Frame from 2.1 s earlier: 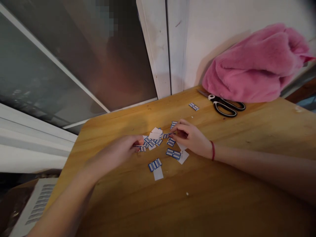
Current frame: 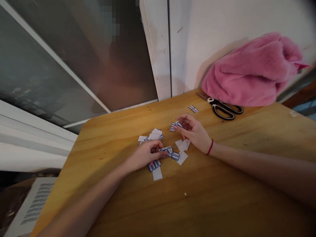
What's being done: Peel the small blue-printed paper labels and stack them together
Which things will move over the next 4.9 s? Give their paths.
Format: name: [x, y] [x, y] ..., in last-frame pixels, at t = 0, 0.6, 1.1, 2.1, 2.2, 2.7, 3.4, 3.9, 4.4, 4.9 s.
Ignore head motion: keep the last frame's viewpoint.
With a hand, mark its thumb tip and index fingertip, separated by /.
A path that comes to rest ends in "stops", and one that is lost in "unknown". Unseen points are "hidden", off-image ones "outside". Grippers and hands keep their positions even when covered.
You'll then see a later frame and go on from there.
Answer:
small stack of blue-printed labels: [166, 151] [166, 150] [166, 149] [164, 145] [165, 145] [166, 145] [167, 143] stops
blue-printed paper label: [177, 125] [175, 129] [173, 135] [169, 141] [170, 142] hidden hidden hidden hidden hidden
blue-printed paper label: [179, 144] [179, 144] [179, 144] [179, 144] [179, 144] [179, 144] [179, 144] [182, 148] [175, 144] [169, 140]
left hand: [168, 153]/[163, 154] [168, 153]/[163, 154] [167, 151]/[162, 153] [166, 150]/[162, 148] [167, 151]/[162, 148] [169, 150]/[163, 150] [167, 144]/[163, 145] [167, 143]/[163, 145] [165, 141]/[162, 143] [166, 144]/[163, 144]
right hand: [174, 126]/[177, 121] [171, 133]/[171, 126] [169, 138]/[174, 133] [169, 143]/[162, 140] [168, 145]/[162, 141] [168, 151]/[164, 143] [182, 150]/[177, 141] [181, 146]/[181, 145] unknown

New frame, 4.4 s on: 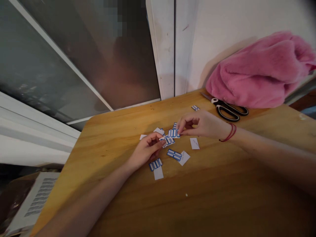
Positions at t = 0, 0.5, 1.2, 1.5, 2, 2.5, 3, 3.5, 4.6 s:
small stack of blue-printed labels: [168, 141] [169, 140] [167, 142] [169, 142] [169, 142] [168, 143] [168, 143] [170, 145] [204, 105]
blue-printed paper label: [178, 144] [171, 140] hidden hidden hidden hidden hidden hidden hidden
left hand: [167, 141]/[164, 143] [168, 144]/[165, 144] [166, 146]/[167, 145] [167, 147]/[167, 145] [168, 146]/[168, 145] [167, 145]/[166, 145] [167, 146]/[167, 145] [168, 147]/[165, 149] [159, 136]/[158, 124]

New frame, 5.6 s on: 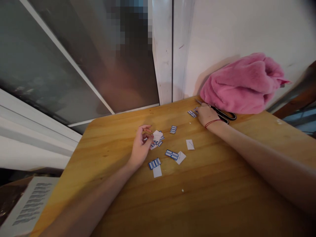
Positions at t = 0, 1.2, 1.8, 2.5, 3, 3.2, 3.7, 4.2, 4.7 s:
blue-printed paper label: [190, 144] [190, 144] [190, 144] [192, 145] [189, 149] [189, 152] [192, 151] stops
blue-printed paper label: [180, 157] [180, 157] [180, 157] [182, 159] [187, 174] [184, 181] [185, 189] stops
left hand: [153, 136]/[151, 127] [145, 131]/[148, 130] [151, 141]/[154, 137] [183, 160]/[180, 155] [184, 171]/[185, 174] [185, 178]/[188, 181] [160, 174]/[161, 164] [158, 171]/[155, 165] [156, 169]/[156, 169]
right hand: [199, 111]/[195, 112] [198, 111]/[195, 112] [191, 128]/[189, 124] [192, 150]/[190, 141] [191, 149]/[192, 150] [192, 155]/[193, 156] [194, 142]/[190, 140] [185, 198]/[183, 183] [186, 197]/[181, 184]

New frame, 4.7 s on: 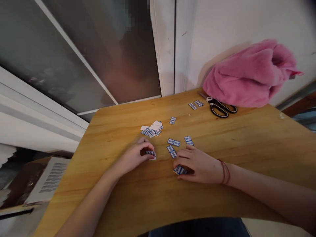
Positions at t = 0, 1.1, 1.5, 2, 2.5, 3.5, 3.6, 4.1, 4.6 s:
blue-printed paper label: [180, 170] [168, 176] stops
blue-printed paper label: hidden [189, 161] [187, 162] [177, 169] [185, 173] [174, 173] [175, 173] hidden hidden
left hand: [154, 154]/[153, 154] [154, 147]/[158, 142] [154, 148]/[156, 145] [154, 147]/[155, 145] [154, 147]/[156, 145] [150, 128]/[148, 124] [154, 127]/[153, 121] [156, 129]/[155, 123] [156, 123]/[152, 122]
right hand: [178, 178]/[175, 168] [189, 153]/[188, 155] [190, 164]/[189, 159] [179, 170]/[182, 166] [181, 169]/[185, 167] [172, 178]/[167, 171] [173, 175]/[168, 171] [176, 170]/[170, 170] [177, 168]/[170, 169]

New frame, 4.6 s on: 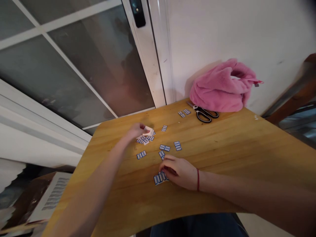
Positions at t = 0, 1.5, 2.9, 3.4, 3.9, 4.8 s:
blue-printed paper label: [148, 130] [150, 150] stops
blue-printed paper label: hidden [155, 151] [155, 151] [155, 151] [154, 152] [161, 177]
left hand: [149, 131]/[146, 132] [153, 134]/[151, 132] [142, 129]/[142, 130] [144, 135]/[146, 132] [156, 154]/[155, 150] [158, 176]/[158, 177]
right hand: [166, 171]/[160, 172] [166, 171]/[160, 173] [166, 170]/[160, 172] [166, 171]/[160, 173] [166, 167]/[161, 170] [166, 157]/[165, 163]

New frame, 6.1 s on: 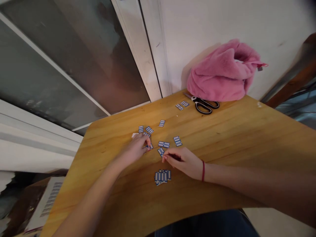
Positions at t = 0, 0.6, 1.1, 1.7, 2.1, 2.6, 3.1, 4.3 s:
blue-printed paper label: [149, 146] [148, 148] [147, 151] [161, 176] [164, 178] stops
blue-printed paper label: hidden hidden hidden hidden hidden [145, 134] [144, 133] [158, 172]
left hand: [148, 147]/[149, 146] [148, 149]/[149, 143] [150, 149]/[145, 148] [159, 180]/[153, 185] [150, 147]/[145, 146] [146, 136]/[144, 132] [146, 133]/[145, 133] [154, 169]/[151, 172]

